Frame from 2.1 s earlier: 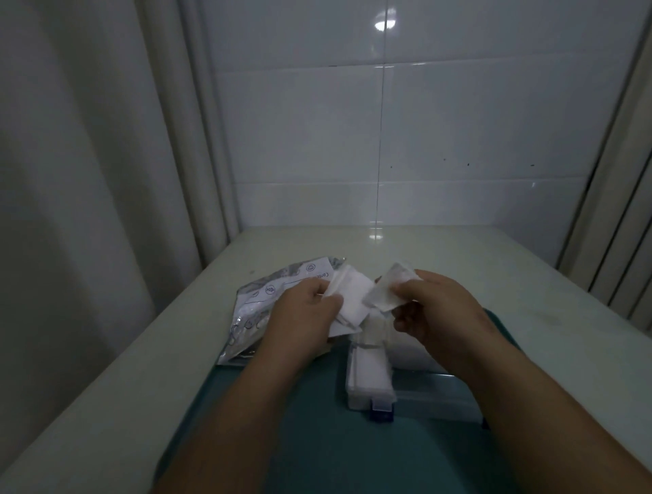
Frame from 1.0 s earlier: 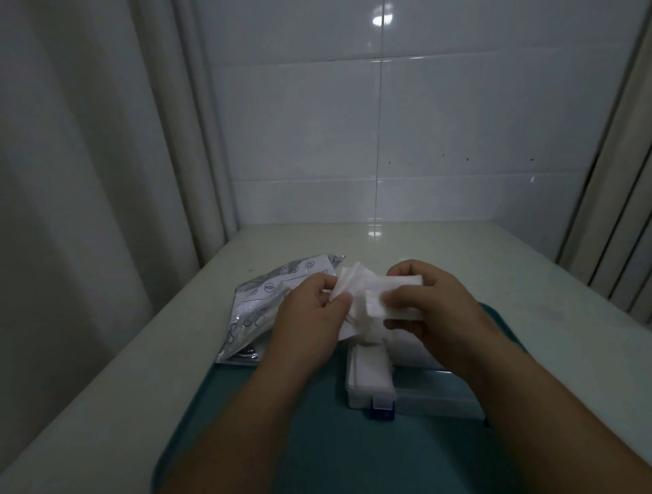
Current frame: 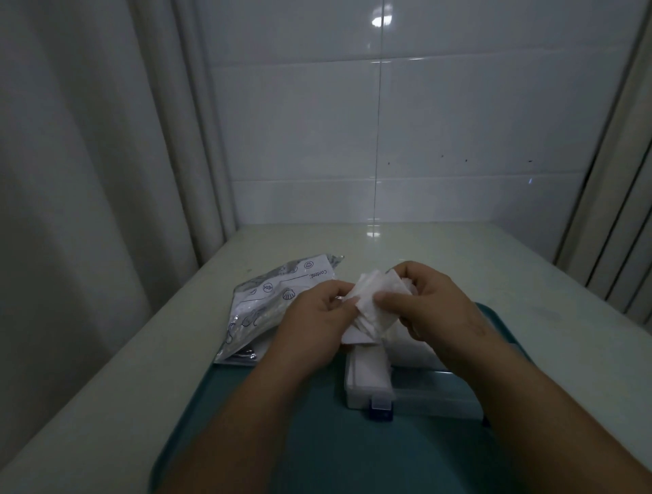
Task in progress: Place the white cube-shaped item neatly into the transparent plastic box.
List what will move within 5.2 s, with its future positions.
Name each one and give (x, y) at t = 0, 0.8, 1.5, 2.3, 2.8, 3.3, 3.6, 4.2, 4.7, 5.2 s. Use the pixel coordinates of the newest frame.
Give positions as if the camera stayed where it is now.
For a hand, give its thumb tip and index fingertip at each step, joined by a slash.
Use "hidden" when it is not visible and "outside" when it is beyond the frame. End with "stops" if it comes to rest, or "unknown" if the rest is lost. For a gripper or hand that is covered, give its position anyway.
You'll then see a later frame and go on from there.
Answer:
stack of white cotton pads: (371, 301) (353, 284) (349, 281) (357, 288) (358, 290) (361, 292) (363, 292) (368, 300) (373, 300) (391, 273)
left hand: (356, 298)/(368, 293) (339, 288)/(344, 278) (335, 285)/(340, 275) (341, 290)/(344, 280) (345, 294)/(348, 282) (348, 297)/(351, 286) (349, 296)/(352, 287) (368, 313)/(366, 300) (368, 317)/(368, 303) (351, 314)/(350, 279)
right hand: (374, 292)/(377, 284) (405, 285)/(379, 259) (386, 276)/(390, 275) (386, 276)/(382, 274) (384, 276)/(369, 273) (380, 289)/(382, 282) (384, 286)/(381, 284) (379, 283)/(379, 279) (376, 285)/(393, 267) (397, 271)/(396, 261)

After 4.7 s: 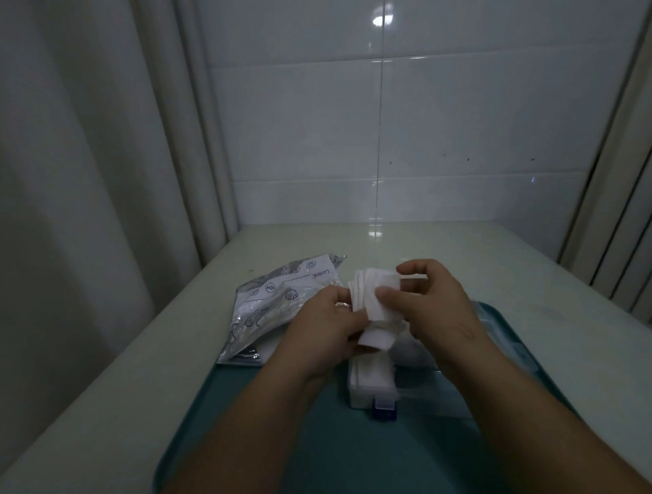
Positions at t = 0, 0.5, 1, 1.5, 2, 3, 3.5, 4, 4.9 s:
stack of white cotton pads: (376, 300) (394, 273) (371, 294) (366, 292) (410, 335) (430, 394) (432, 397) (404, 401) (404, 401)
silver foil bag: (277, 298) (277, 298) (277, 298) (277, 298) (277, 298) (277, 298) (277, 298) (277, 298) (298, 300)
left hand: (371, 317)/(371, 303) (354, 314)/(353, 279) (348, 295)/(346, 279) (357, 296)/(342, 273) (391, 323)/(368, 308) (401, 361)/(405, 363) (397, 365)/(408, 359) (394, 345)/(400, 347) (296, 328)/(311, 323)
right hand: (379, 285)/(395, 267) (400, 270)/(398, 261) (379, 288)/(375, 277) (386, 285)/(395, 280) (408, 320)/(414, 316) (418, 374)/(406, 367) (420, 379)/(412, 374) (415, 341)/(404, 344) (352, 316)/(339, 301)

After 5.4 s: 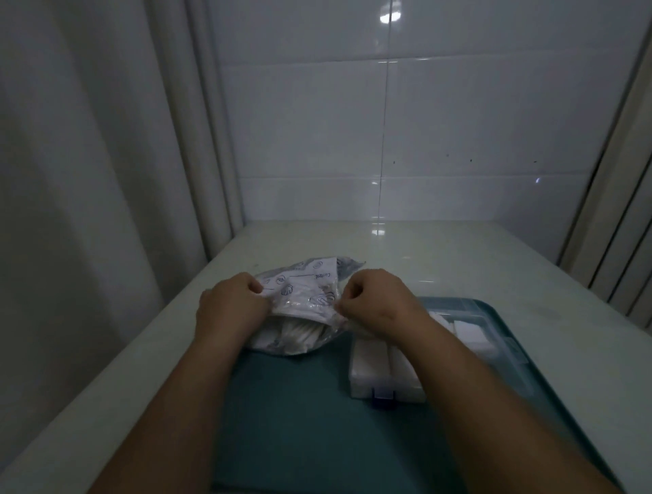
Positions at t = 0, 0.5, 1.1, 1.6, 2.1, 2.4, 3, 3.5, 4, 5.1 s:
silver foil bag: (303, 295) (297, 286) (292, 289) (291, 275) (286, 266) (293, 272) (303, 279) (302, 279) (306, 279) (309, 278)
small stack of white cotton pads: hidden hidden hidden hidden (287, 324) (287, 324) (287, 324) (286, 315) (280, 310) (269, 285)
loose pile of white cotton pads: (301, 333) (299, 352) (299, 364) (307, 351) (298, 352) (302, 345) stops
left hand: (264, 297)/(262, 288) (263, 295)/(265, 298) (283, 302)/(285, 283) (284, 289)/(282, 277) (270, 296)/(269, 287) (250, 303)/(239, 285) (284, 287)/(277, 296) (305, 323)/(290, 297) (298, 313)/(281, 294) (282, 291)/(274, 278)
right hand: (334, 299)/(343, 304) (332, 301)/(350, 315) (322, 291)/(326, 306) (333, 284)/(338, 305) (350, 286)/(356, 269) (352, 296)/(338, 291) (359, 287)/(348, 284) (349, 295)/(342, 288) (343, 310)/(333, 299) (350, 310)/(335, 302)

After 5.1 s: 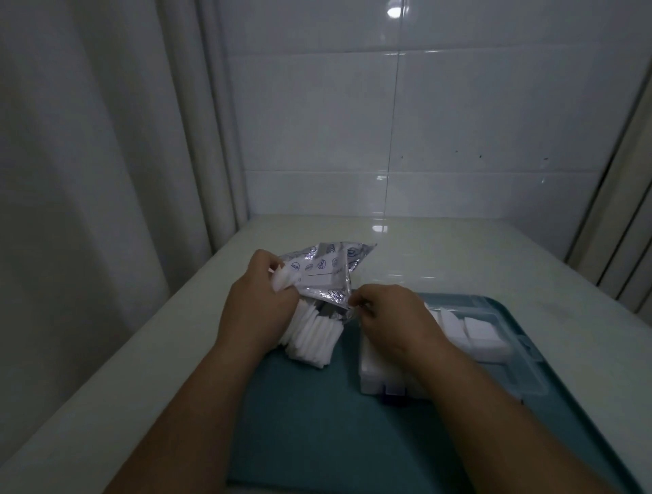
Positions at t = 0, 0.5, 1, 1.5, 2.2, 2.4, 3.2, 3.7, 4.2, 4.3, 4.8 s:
silver foil bag: (322, 271) (326, 269) (302, 271) stops
small stack of white cotton pads: (284, 277) (295, 275) (334, 281) (356, 272) (357, 269) (352, 273) (346, 289) (370, 292) (375, 310) (376, 312) (383, 327)
left hand: (292, 285)/(284, 272) (297, 277)/(291, 279) (319, 290)/(318, 254) (305, 313)/(302, 301) (282, 282)/(278, 267) (293, 280)/(285, 263) (325, 297)/(317, 272) (352, 264)/(348, 250) (360, 310)/(371, 283) (358, 311)/(369, 289) (354, 290)/(364, 289)
right hand: (361, 305)/(344, 297) (366, 285)/(356, 276) (341, 282)/(354, 267) (364, 273)/(379, 267) (365, 274)/(378, 264) (359, 278)/(360, 268) (351, 297)/(362, 286) (373, 306)/(381, 281) (370, 313)/(383, 293) (369, 319)/(379, 299) (365, 349)/(373, 298)

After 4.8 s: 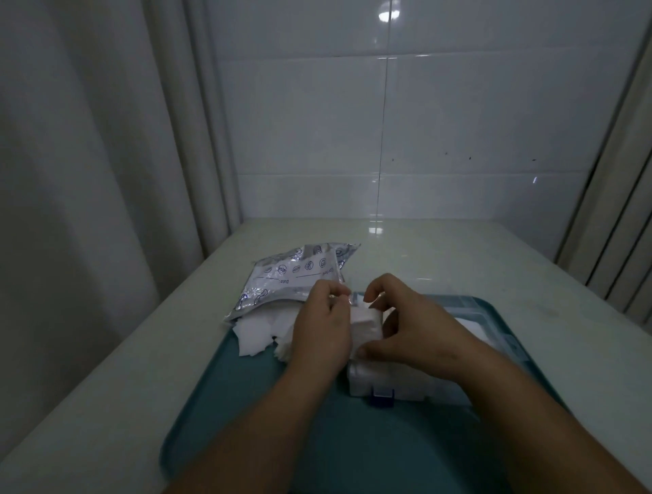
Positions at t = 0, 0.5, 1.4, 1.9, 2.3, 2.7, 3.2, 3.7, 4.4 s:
small stack of white cotton pads: (365, 329) (364, 329) (364, 306) (365, 308) (366, 309) (371, 310) (371, 311) (368, 310) (375, 302)
left hand: (342, 293)/(352, 291) (345, 289)/(352, 299) (359, 317)/(364, 281) (365, 318)/(367, 291) (352, 312)/(360, 291) (357, 310)/(361, 284) (352, 309)/(367, 279) (337, 315)/(359, 295) (366, 313)/(366, 287)
right hand: (353, 351)/(360, 300) (355, 334)/(362, 308) (376, 297)/(385, 277) (373, 303)/(385, 304) (398, 274)/(400, 280) (378, 299)/(376, 288) (370, 317)/(382, 293) (375, 305)/(390, 301) (386, 289)/(386, 287)

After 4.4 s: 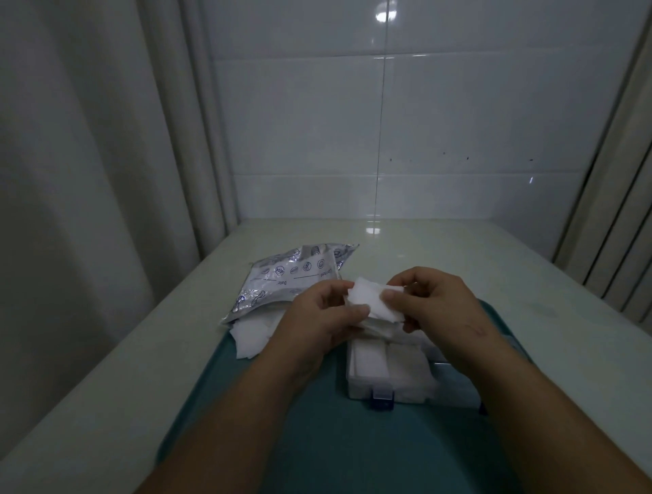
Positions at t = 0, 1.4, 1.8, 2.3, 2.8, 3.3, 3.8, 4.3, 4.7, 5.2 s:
small stack of white cotton pads: (374, 303) (368, 310) (372, 319) (430, 315) (463, 360) (457, 373) (457, 377) (446, 382) stops
left hand: (365, 314)/(365, 288) (363, 324)/(360, 280) (358, 314)/(350, 268) (413, 303)/(397, 300) (432, 343)/(442, 349) (449, 364)/(433, 356) (449, 368)/(434, 347) (408, 328)/(404, 322) (316, 300)/(311, 303) (320, 342)/(299, 317)
right hand: (385, 290)/(385, 288) (376, 302)/(383, 299) (372, 309)/(383, 294) (431, 306)/(439, 309) (458, 353)/(461, 355) (456, 367)/(451, 357) (452, 360)/(459, 355) (440, 330)/(433, 326) (372, 298)/(369, 298) (367, 308)/(363, 310)

